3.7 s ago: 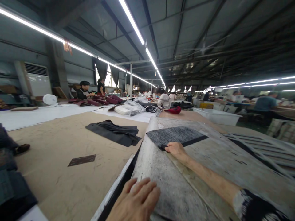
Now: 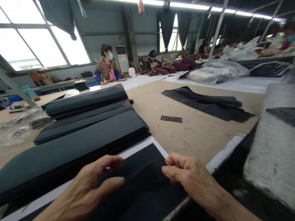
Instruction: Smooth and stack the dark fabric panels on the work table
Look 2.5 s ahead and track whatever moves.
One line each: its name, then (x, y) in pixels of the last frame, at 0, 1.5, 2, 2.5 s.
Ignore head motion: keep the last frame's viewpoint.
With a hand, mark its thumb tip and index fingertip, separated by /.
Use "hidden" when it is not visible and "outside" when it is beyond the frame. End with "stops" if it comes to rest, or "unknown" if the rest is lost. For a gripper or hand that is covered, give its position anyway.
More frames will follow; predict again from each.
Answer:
black fabric strip: (145, 176) (159, 180) (159, 177) (159, 172)
left hand: (118, 179)/(117, 163) (157, 163)/(149, 172) (155, 163)/(151, 171) (155, 162)/(150, 170)

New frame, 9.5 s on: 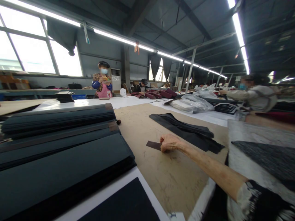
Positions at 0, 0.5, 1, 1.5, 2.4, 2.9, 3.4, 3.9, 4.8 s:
small brown rectangular patch: (155, 145) (155, 145) (149, 171) outside outside (136, 210) (143, 215) (145, 205) (166, 179)
right hand: (160, 145)/(162, 143) (158, 144)/(162, 145) (167, 175)/(160, 169) (166, 220)/(150, 206) (163, 211)/(141, 190) outside unknown

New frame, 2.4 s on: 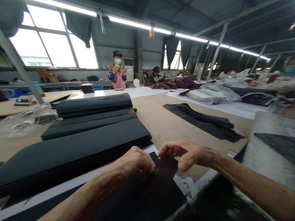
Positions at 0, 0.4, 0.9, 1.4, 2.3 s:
small brown rectangular patch: (165, 173) (157, 167) (162, 170) (164, 164) (181, 152)
left hand: (152, 169)/(153, 173) (148, 155)/(150, 158) (153, 158)/(154, 161) (155, 157)/(157, 161) (174, 159)/(173, 158)
right hand: (179, 166)/(161, 155) (185, 181)/(181, 184) unknown

